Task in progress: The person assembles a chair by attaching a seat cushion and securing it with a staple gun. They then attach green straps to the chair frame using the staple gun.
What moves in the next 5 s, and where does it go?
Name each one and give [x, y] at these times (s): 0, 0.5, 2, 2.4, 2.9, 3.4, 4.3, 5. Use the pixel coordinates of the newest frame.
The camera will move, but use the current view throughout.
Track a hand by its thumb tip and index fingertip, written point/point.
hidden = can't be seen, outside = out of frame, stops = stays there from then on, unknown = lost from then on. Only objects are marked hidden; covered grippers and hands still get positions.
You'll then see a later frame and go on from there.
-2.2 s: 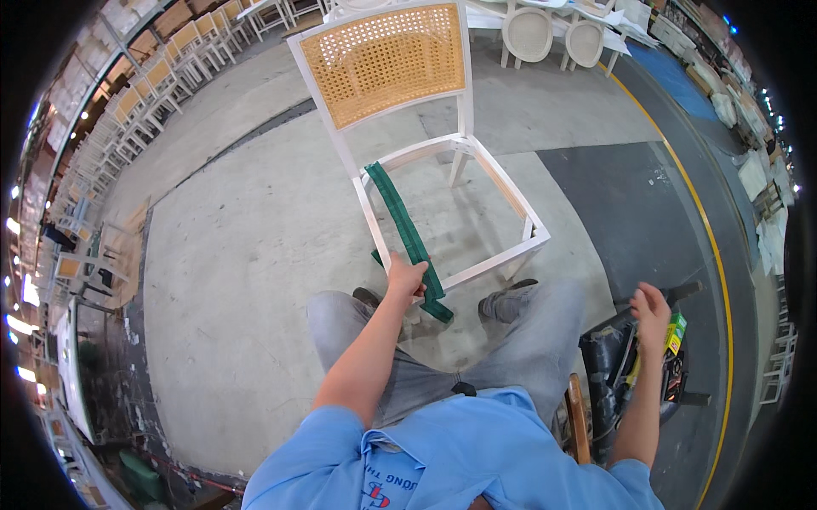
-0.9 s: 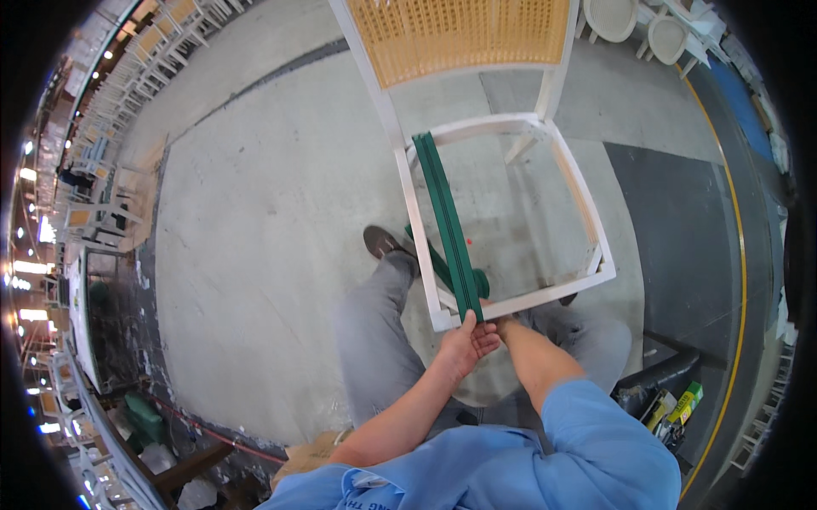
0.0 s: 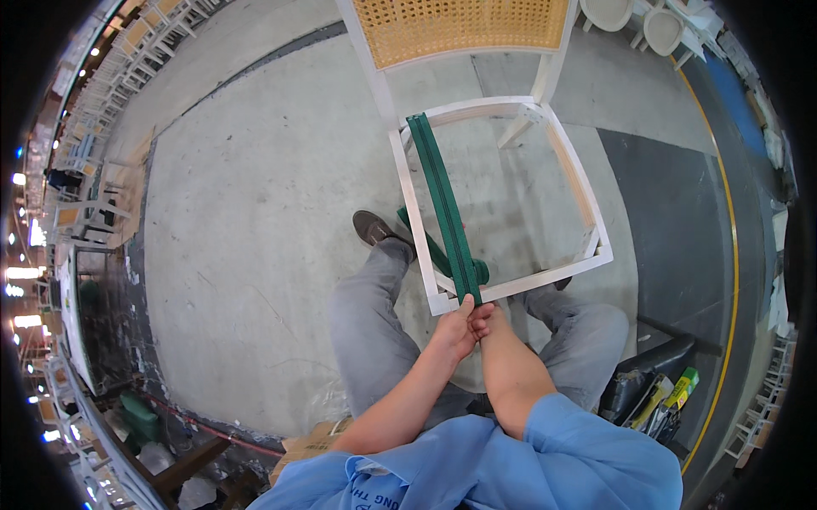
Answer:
green webbing strap: [446, 210] [449, 201] [453, 213] [457, 212] [449, 210] [443, 209] [450, 211] [448, 231]
yellow pneumatic staple gun: [652, 400] [652, 400] [652, 400] [650, 408] [627, 360] [512, 325] [504, 336] [557, 353]
left hand: [469, 295]/[482, 299] [407, 270]/[412, 274] [456, 259]/[453, 262] [458, 266]/[453, 268] [472, 270]/[467, 272] [476, 264]/[461, 272] [479, 267]/[469, 268] [469, 327]/[452, 295]
right hand: [472, 282]/[465, 288] [453, 293]/[449, 301] [627, 371]/[628, 367] [641, 410]/[649, 406] [616, 351]/[619, 344] [491, 323]/[501, 332] [484, 331]/[492, 341] [547, 343]/[545, 349]

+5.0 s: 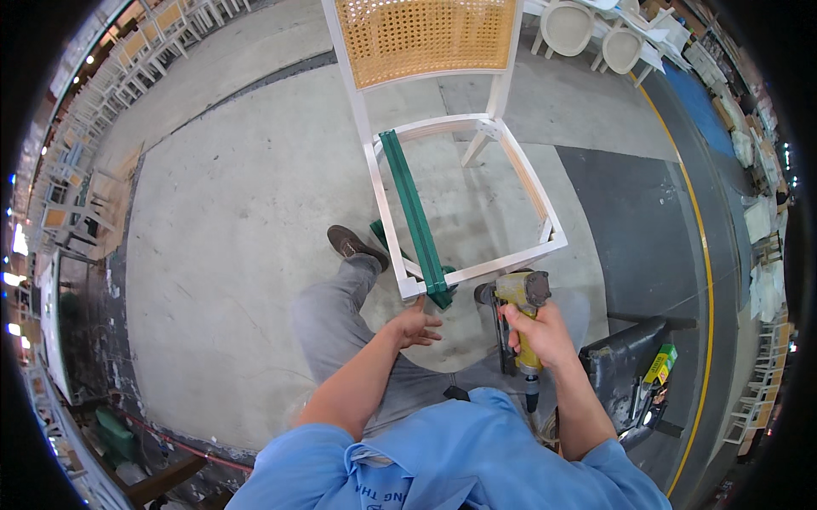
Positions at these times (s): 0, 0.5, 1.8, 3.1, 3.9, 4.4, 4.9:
green webbing strap: [414, 214] [421, 225] [401, 203] [411, 216] stops
yellow pneumatic staple gun: [521, 316] [516, 319] [462, 298] [637, 377] stops
red-handled scissors: hidden hidden hidden [623, 435] [611, 450] [597, 342] [465, 297]
left hand: [440, 320]/[423, 295] [453, 317]/[451, 324] [427, 249]/[438, 257] [410, 277]/[420, 276] [419, 316]/[429, 310] [400, 277]/[407, 281] [409, 281]/[415, 286]
right hand: [509, 307]/[509, 316] [502, 312]/[503, 319] [444, 299]/[453, 303] [614, 429]/[620, 433] [611, 443]/[610, 443] [583, 355]/[597, 328] [479, 311]/[470, 291]

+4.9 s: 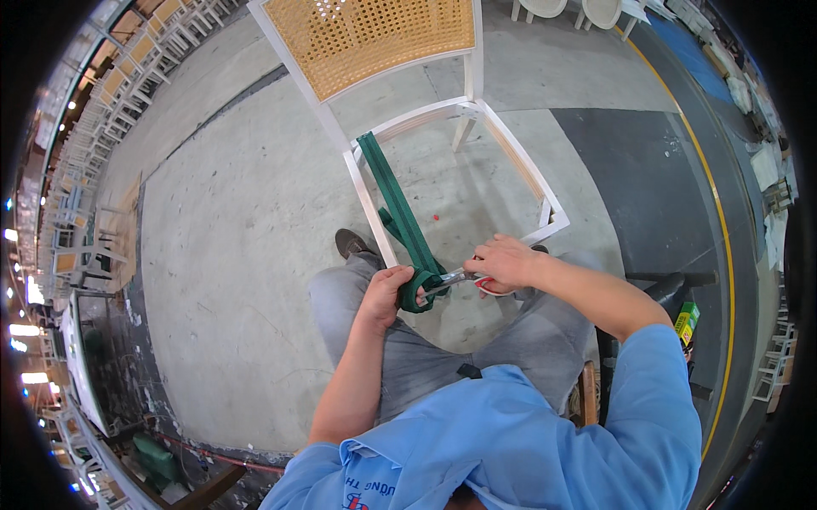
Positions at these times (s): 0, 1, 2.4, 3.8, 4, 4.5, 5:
green webbing strap: [397, 207] [388, 194] [366, 237] stops
green webbing strap: hidden hidden [480, 282] [490, 270] [494, 265] [487, 228] [477, 213]
red-handled scissors: [466, 278] [475, 278] [649, 407] hidden hidden hidden hidden
left hand: [411, 268]/[418, 273] [412, 267]/[418, 263] [470, 290]/[469, 275] [484, 256]/[484, 257] [487, 248]/[479, 237] [465, 180]/[460, 177] [442, 134]/[437, 136]
right hand: [486, 289]/[475, 270] [473, 290]/[470, 265] [633, 304]/[639, 293] [503, 256]/[502, 243] [503, 245]/[500, 234] [479, 188]/[474, 170] [463, 167]/[466, 145]

